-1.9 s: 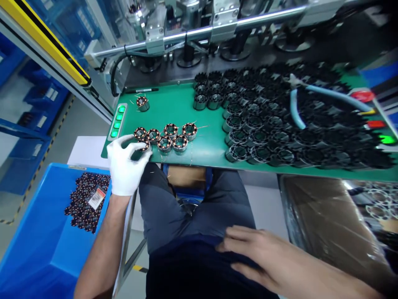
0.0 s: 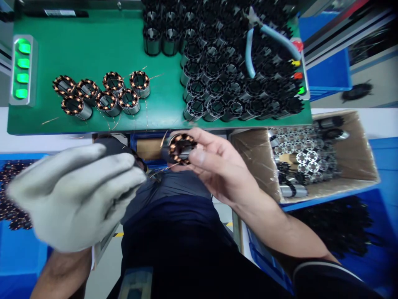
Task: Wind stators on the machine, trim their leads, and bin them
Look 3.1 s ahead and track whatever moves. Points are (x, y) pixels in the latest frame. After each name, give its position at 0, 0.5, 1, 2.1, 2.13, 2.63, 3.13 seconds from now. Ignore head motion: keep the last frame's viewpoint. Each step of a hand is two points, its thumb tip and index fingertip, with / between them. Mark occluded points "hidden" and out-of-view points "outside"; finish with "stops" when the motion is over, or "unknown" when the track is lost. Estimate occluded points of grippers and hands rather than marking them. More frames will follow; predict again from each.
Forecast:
copper-wound stator: (181, 149) (177, 155) (178, 171) (167, 181) (167, 182) (156, 177) (153, 175)
right hand: (181, 156)/(172, 141) (169, 165)/(167, 140) (170, 183)/(165, 155) (158, 182)/(161, 164) (158, 178)/(164, 169) (161, 187)/(166, 176) (153, 180)/(153, 157)

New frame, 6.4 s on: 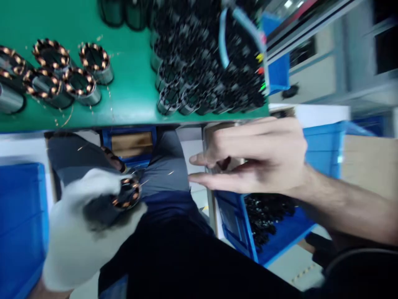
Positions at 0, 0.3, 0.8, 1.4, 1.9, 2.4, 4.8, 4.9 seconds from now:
copper-wound stator: (126, 194) (119, 193) (106, 193) (85, 193) (96, 206) (87, 184) hidden hidden
light-blue-handled wire cutters: (234, 21) (234, 21) (221, 24) (178, 196) (145, 196) (135, 176) (135, 174) (129, 176)
right hand: (190, 167)/(203, 171) (249, 28)/(249, 34) (232, 15)/(230, 19) (176, 210)/(148, 200) (154, 209)/(114, 196) (139, 184)/(120, 168) (134, 181)/(126, 170) (128, 182)/(119, 170)

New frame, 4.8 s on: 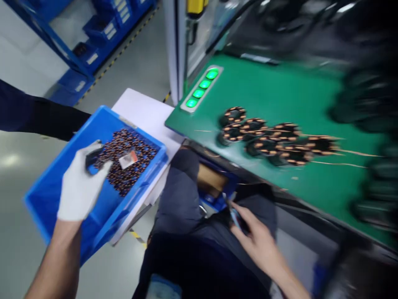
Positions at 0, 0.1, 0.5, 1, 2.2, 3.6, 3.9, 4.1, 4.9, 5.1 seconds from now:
copper-wound stator: (231, 135) (231, 135) (228, 133) (253, 224) (253, 211) (88, 171) hidden hidden hidden hidden
copper-wound stator: (233, 117) (233, 117) (233, 117) (233, 117) (233, 117) (233, 117) (233, 117) (233, 117) (251, 214) (254, 223)
light-blue-handled wire cutters: (234, 214) (230, 211) (249, 232) (300, 262) (271, 234) (235, 218) (234, 221) (226, 211) (292, 262) (294, 259)
left hand: (114, 162)/(104, 146) (153, 163)/(147, 135) (240, 145)/(229, 142) (273, 234)/(270, 229) (273, 213)/(253, 212) (97, 170)/(90, 170) (105, 153)/(97, 145) (209, 127)/(214, 96) (264, 226)/(269, 223) (271, 232)/(265, 230)
right hand: (232, 221)/(225, 203) (229, 217)/(222, 198) (248, 240)/(236, 213) (290, 268)/(277, 226) (252, 234)/(261, 215) (228, 218)/(226, 209) (227, 220)/(222, 208) (223, 218)/(216, 200) (280, 265)/(272, 229) (284, 267)/(277, 229)

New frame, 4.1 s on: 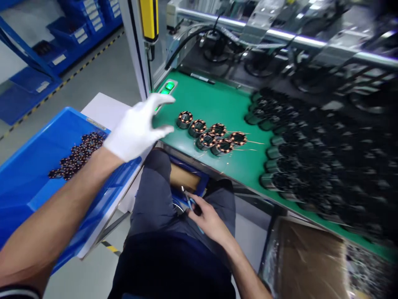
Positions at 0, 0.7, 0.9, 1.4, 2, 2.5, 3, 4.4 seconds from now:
copper-wound stator: (184, 120) (195, 193) (197, 200) (197, 206) (192, 188) (206, 193) (208, 191) hidden
light-blue-handled wire cutters: (190, 202) (226, 226) (225, 222) (225, 226) (211, 206) (217, 207) (218, 205) (197, 208)
left hand: (165, 128)/(166, 104) (205, 201)/(205, 196) (209, 204)/(203, 202) (210, 215)/(205, 209) (196, 191)/(190, 187) (212, 194)/(206, 195) (215, 191)/(205, 190) (75, 159)/(64, 145)
right hand: (187, 208)/(183, 194) (220, 231)/(212, 204) (221, 231)/(213, 201) (221, 237)/(209, 205) (207, 215)/(206, 189) (212, 212)/(218, 191) (210, 209)/(219, 188) (193, 209)/(189, 200)

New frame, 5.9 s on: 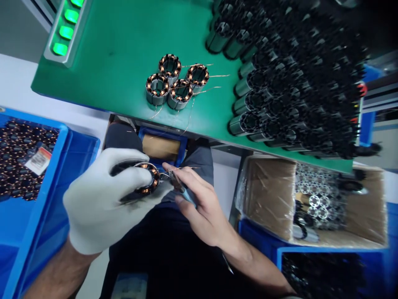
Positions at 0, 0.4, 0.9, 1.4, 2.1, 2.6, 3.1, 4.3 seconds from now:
copper-wound stator: (145, 179) (144, 183) (148, 163) (162, 164) outside outside hidden hidden
copper-wound stator: (157, 89) (157, 89) (157, 89) (157, 89) (157, 89) (157, 89) (157, 89) (153, 183)
light-blue-handled wire cutters: (181, 187) (180, 190) (178, 180) (181, 180) (176, 166) (172, 165) (167, 170) (188, 193)
left hand: (166, 178)/(152, 178) (166, 179)/(154, 183) (156, 167)/(151, 165) (169, 168)/(165, 163) outside (12, 208)/(2, 215) (95, 120)/(80, 78) (167, 182)/(157, 183)
right hand: (178, 196)/(162, 169) (179, 196)/(158, 174) (178, 188)/(168, 162) (177, 182)/(172, 158) (170, 174)/(176, 151) (169, 171)/(175, 147) (166, 181)/(164, 154) (187, 204)/(169, 177)

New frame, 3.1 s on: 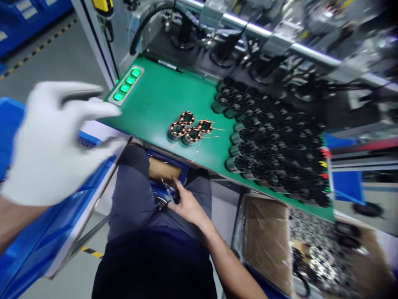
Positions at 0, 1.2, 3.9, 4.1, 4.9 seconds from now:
copper-wound stator: (177, 132) (167, 197) (8, 210) hidden hidden
copper-wound stator: (186, 120) (186, 120) (186, 120) (186, 120) (166, 122)
light-blue-handled wire cutters: (170, 192) (192, 212) hidden (176, 193) (189, 200)
left hand: (142, 145)/(140, 120) (177, 199)/(170, 197) (35, 196)/(8, 206) (49, 176)/(27, 168) (171, 137)/(168, 129)
right hand: (168, 203)/(170, 177) (190, 224)/(179, 194) unknown

